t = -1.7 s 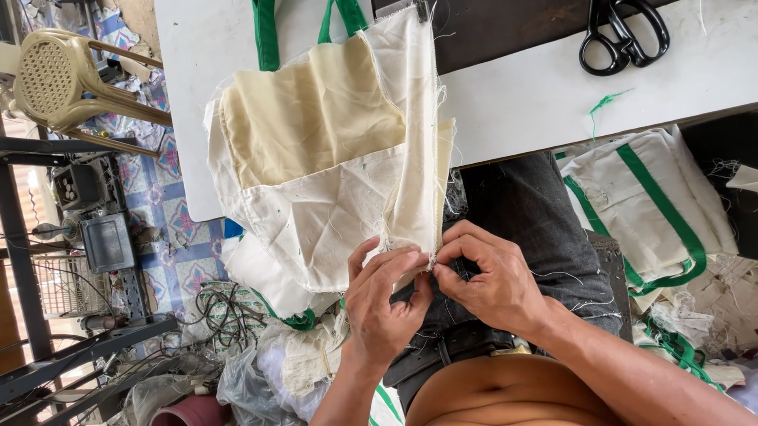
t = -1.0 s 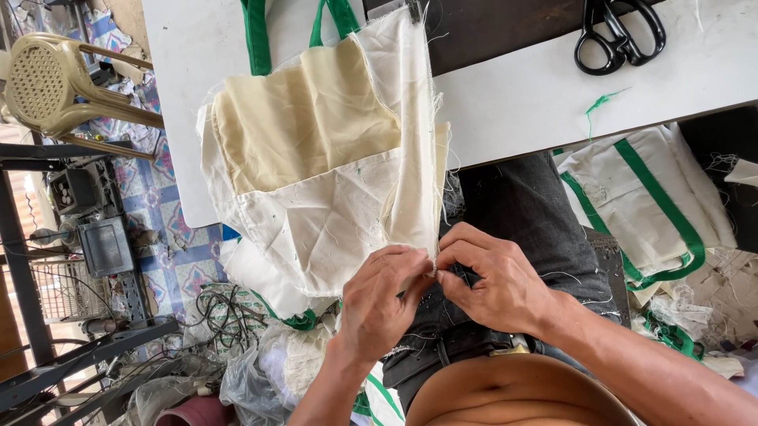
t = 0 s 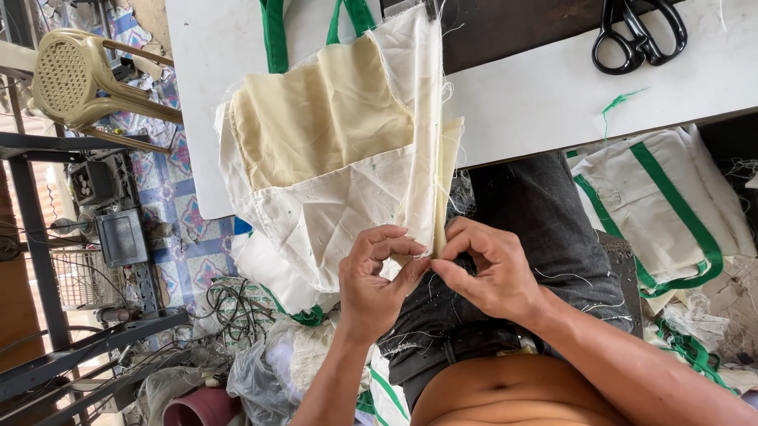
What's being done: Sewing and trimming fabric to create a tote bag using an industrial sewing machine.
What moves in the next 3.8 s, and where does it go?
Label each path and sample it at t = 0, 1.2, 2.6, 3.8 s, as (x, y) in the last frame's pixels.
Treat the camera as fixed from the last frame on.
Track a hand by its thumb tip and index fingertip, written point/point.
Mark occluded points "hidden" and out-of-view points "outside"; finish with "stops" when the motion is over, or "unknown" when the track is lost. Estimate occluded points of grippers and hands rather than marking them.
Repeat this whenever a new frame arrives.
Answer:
left hand: (429, 262)/(406, 235) (416, 267)/(381, 220) (428, 264)/(405, 234) (385, 258)/(358, 242)
right hand: (435, 262)/(444, 269) (434, 260)/(425, 262) (442, 262)/(437, 262) (445, 135)/(444, 100)

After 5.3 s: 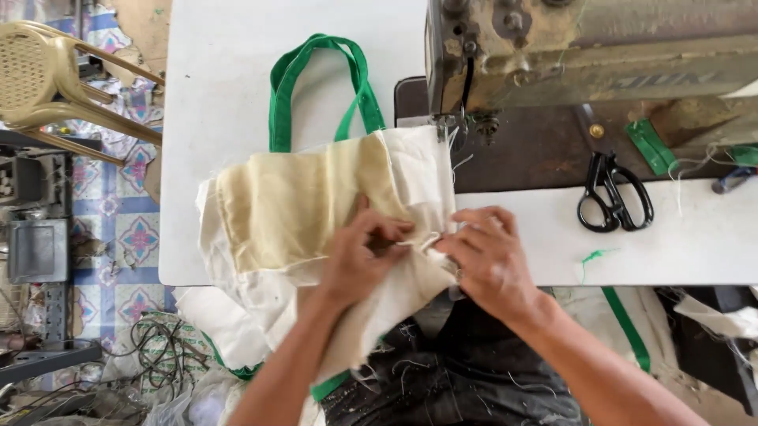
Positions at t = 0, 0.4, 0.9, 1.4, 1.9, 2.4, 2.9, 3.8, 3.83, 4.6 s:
cream and white tote bag with green handles: (328, 257) (315, 181) (329, 235) (329, 233) (329, 202) (322, 174) (318, 163) (327, 172) (326, 172) (315, 169)
left hand: (408, 243)/(391, 235) (351, 235)/(348, 222) (430, 220)/(443, 193) (435, 222)/(445, 193) (432, 194)/(441, 170) (426, 161)/(433, 143) (463, 296)/(420, 262) (418, 275)/(423, 281) stops
right hand: (432, 251)/(441, 251) (422, 229)/(416, 241) (453, 232)/(439, 247) (440, 227)/(438, 236) (445, 192)/(440, 198) (441, 164)/(437, 170) (445, 147)/(434, 161) (447, 161)/(449, 171) (447, 159)/(443, 169) (460, 163)/(445, 169)

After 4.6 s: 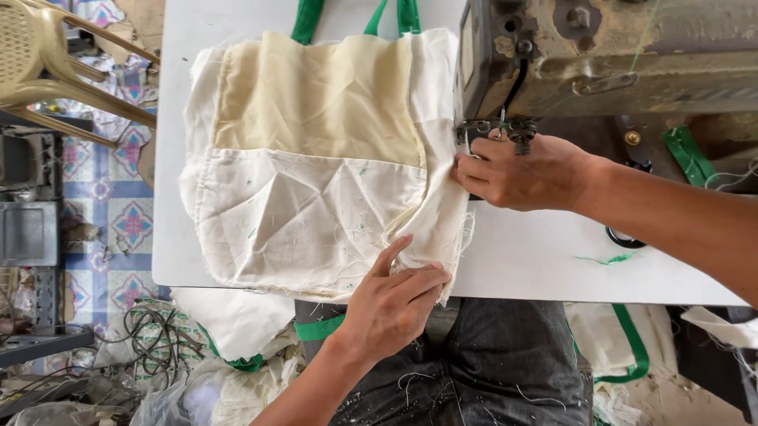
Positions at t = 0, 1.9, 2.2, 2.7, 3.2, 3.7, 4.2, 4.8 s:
cream and white tote bag with green handles: (328, 157) (349, 155) (342, 138) (345, 122) (345, 124) (340, 133) (336, 115) (339, 123)
left hand: (434, 277)/(441, 288) (461, 299)/(460, 297) (458, 253)/(468, 248) (469, 246)/(481, 246) (459, 247)/(465, 246) (465, 263)/(460, 263) (450, 232)/(456, 248) (465, 250)/(456, 248)
right hand: (484, 159)/(466, 164) (488, 218)/(482, 157) (493, 200)/(488, 139) (495, 191)/(504, 161) (482, 170)/(479, 127) (485, 189)/(477, 143) outside (753, 211)/outside

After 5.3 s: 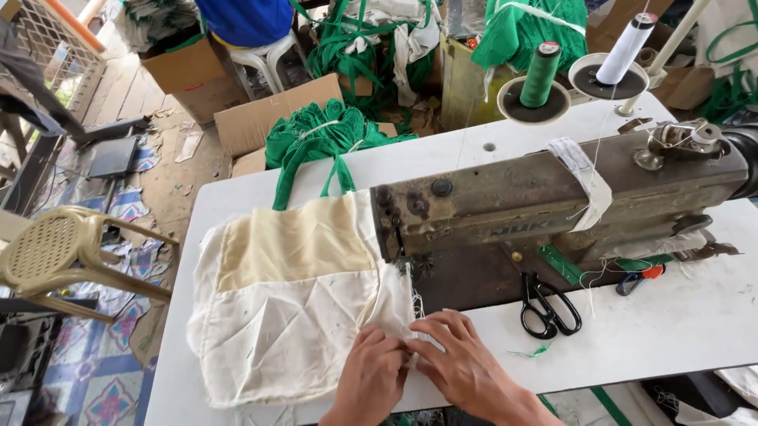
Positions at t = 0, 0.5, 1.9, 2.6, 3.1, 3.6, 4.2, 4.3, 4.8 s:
cream and white tote bag with green handles: (303, 280) (299, 284) (305, 288) (309, 282) (304, 274) (303, 250) stops
left hand: (406, 359)/(407, 362) (387, 372)/(389, 363) (405, 369)/(399, 370) (400, 339)/(407, 324) (400, 330)/(405, 311) (395, 299)/(400, 283) (397, 292)/(411, 275) (398, 296)/(412, 287) (401, 316)/(397, 309)
right hand: (412, 362)/(408, 343) (416, 360)/(415, 351) (414, 368)/(419, 377) (419, 361)/(419, 367) (411, 343)/(413, 348) (401, 312)/(412, 317) (408, 311)/(416, 316) (407, 310)/(415, 316) (407, 314)/(410, 315)

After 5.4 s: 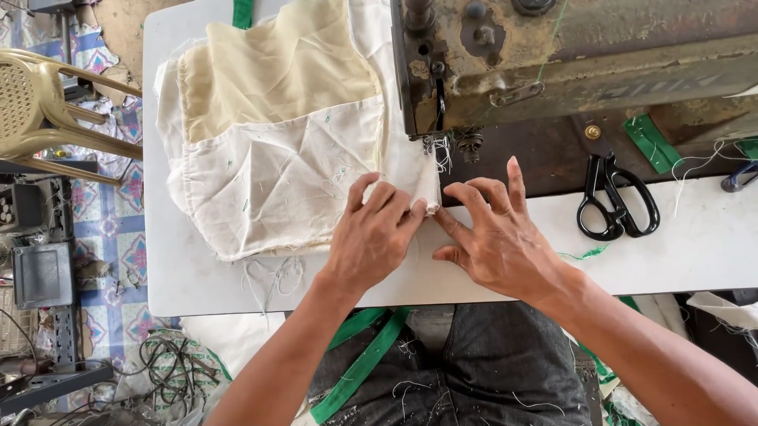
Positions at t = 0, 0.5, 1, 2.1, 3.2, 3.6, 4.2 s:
cream and white tote bag with green handles: (294, 118) (290, 117) (291, 118) (293, 117) (292, 91) (286, 81) (280, 77)
left hand: (418, 210)/(419, 206) (427, 214)/(415, 213) (421, 213)/(419, 212) (419, 202)/(413, 205) (402, 212)/(417, 181) (405, 183)/(417, 166) (409, 167)/(412, 160)
right hand: (430, 257)/(438, 211) (441, 266)/(435, 215) (447, 232)/(454, 216) (429, 209)/(441, 210) (438, 234)/(433, 184) (438, 224)/(433, 174) (430, 216)/(430, 159)

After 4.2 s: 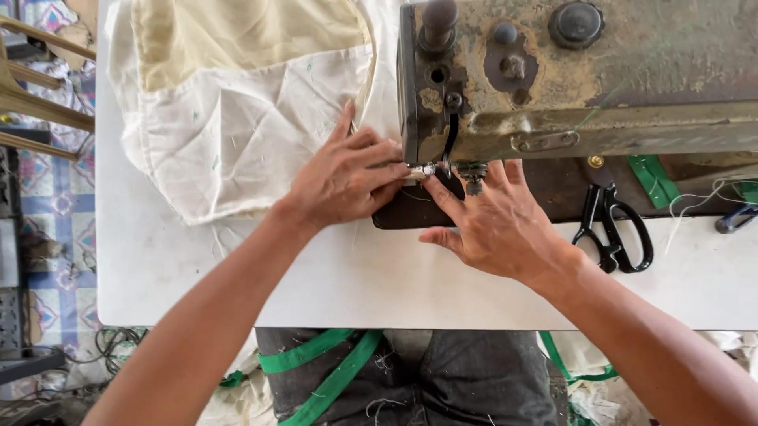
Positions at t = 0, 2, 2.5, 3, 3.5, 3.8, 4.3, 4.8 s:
cream and white tote bag with green handles: (263, 69) (262, 47) (263, 42) (273, 244) (307, 311) (307, 319) (300, 324) (301, 301)
left hand: (403, 181)/(407, 174) (398, 169)/(415, 160) (402, 177)/(401, 165) (325, 301)/(265, 257) (391, 228)/(389, 204) (347, 185)/(361, 188) (267, 207)/(249, 181) (233, 216)/(235, 216)

